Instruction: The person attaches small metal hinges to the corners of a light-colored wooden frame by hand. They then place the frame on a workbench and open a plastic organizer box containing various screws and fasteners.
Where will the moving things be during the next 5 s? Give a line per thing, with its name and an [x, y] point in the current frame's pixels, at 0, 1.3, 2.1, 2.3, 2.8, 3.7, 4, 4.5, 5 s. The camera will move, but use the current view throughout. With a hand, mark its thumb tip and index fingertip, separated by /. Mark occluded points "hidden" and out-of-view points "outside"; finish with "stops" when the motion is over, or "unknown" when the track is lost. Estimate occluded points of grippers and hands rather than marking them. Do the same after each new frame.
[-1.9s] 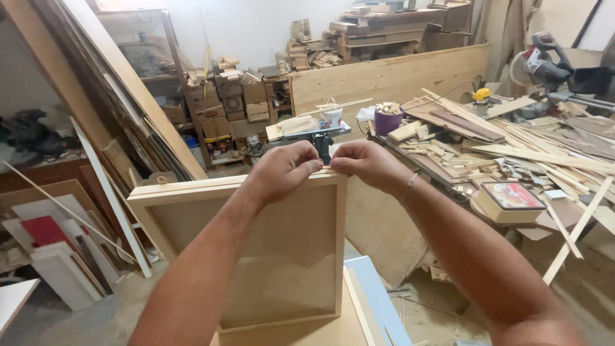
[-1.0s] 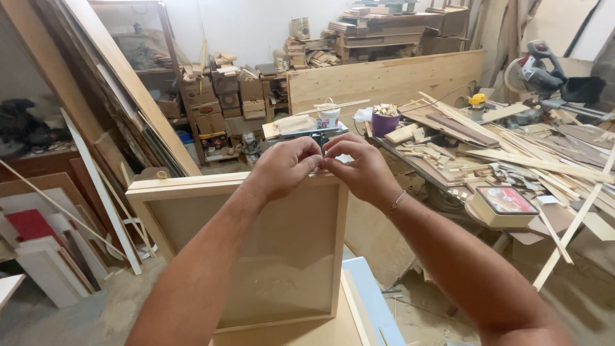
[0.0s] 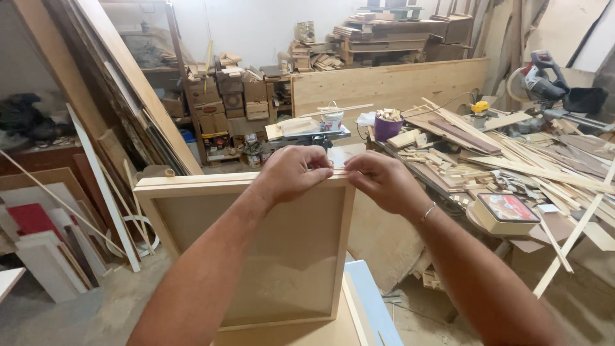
light wooden frame with clear pane: [261, 248] [265, 250] [266, 256] [268, 254] [281, 257] stops

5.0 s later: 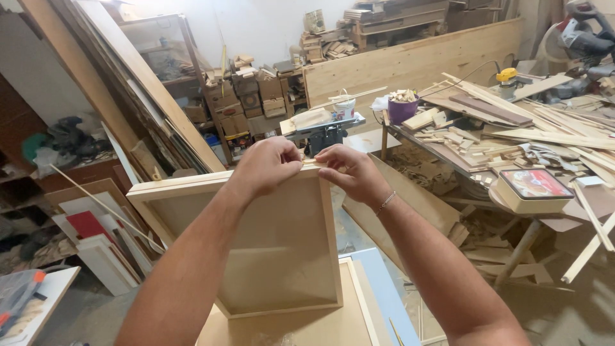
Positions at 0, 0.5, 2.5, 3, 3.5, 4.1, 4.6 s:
light wooden frame with clear pane: [258, 243] [259, 241] hidden hidden [253, 231] [254, 238] [243, 241]
small brass hook latch: [309, 163] [311, 163] hidden hidden hidden [312, 174] [325, 180]
left hand: [298, 167]/[299, 166] [300, 166]/[298, 167] outside outside outside outside outside

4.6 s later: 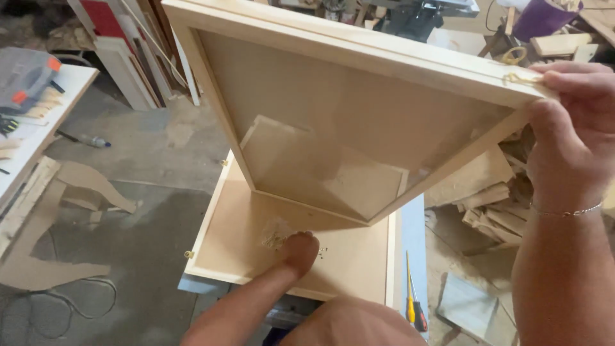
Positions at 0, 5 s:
left hand: [303, 247]/[307, 244] [316, 229]/[317, 229]

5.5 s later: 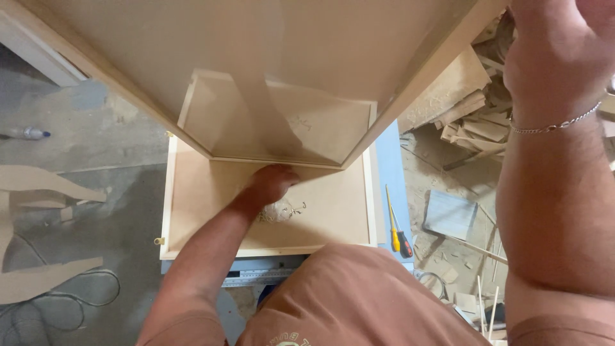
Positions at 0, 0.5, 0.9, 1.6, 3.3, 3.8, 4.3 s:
light wooden frame with clear pane: hidden hidden [249, 44] [295, 81] [244, 88] [238, 72] [232, 34]
left hand: [289, 183]/[292, 185] [295, 187]/[298, 183] [324, 184]/[333, 181] outside unknown

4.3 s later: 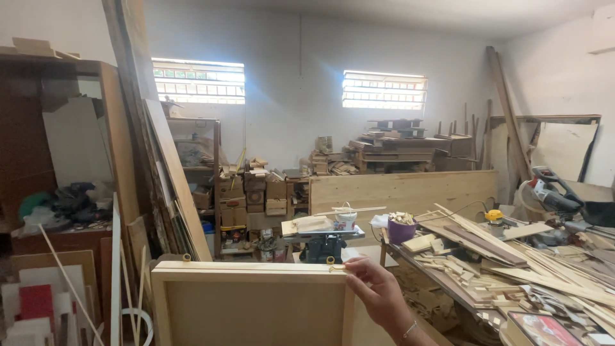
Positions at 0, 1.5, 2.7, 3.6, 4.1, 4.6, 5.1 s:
light wooden frame with clear pane: [255, 315] [256, 329] [256, 335] [256, 340] [255, 343] [254, 345] [258, 339]
left hand: outside [325, 268]/[325, 273] [328, 267]/[328, 273] [328, 268]/[325, 273] stops
right hand: [348, 277]/[346, 271] [347, 274]/[348, 275] [348, 270]/[345, 271] [344, 268]/[345, 266] [346, 269]/[346, 266] [346, 266]/[346, 264] [348, 264]/[345, 263]

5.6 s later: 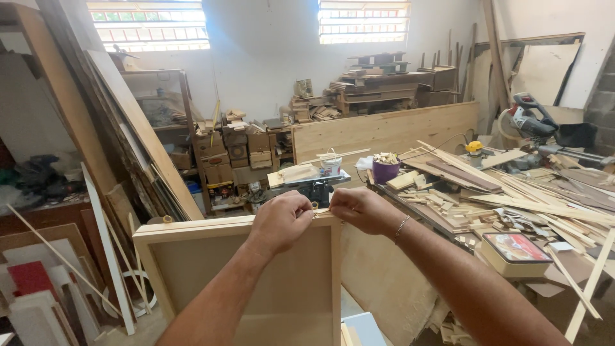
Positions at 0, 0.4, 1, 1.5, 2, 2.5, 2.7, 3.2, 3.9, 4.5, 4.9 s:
right hand: [334, 210]/[331, 210] [332, 211]/[333, 213] [331, 212]/[335, 213] [334, 211]/[336, 215] [334, 213]/[335, 215] [333, 211]/[335, 214] [328, 211]/[335, 213] [324, 213]/[332, 214] [331, 216]/[334, 217] [324, 211]/[320, 214] [325, 210]/[320, 216]

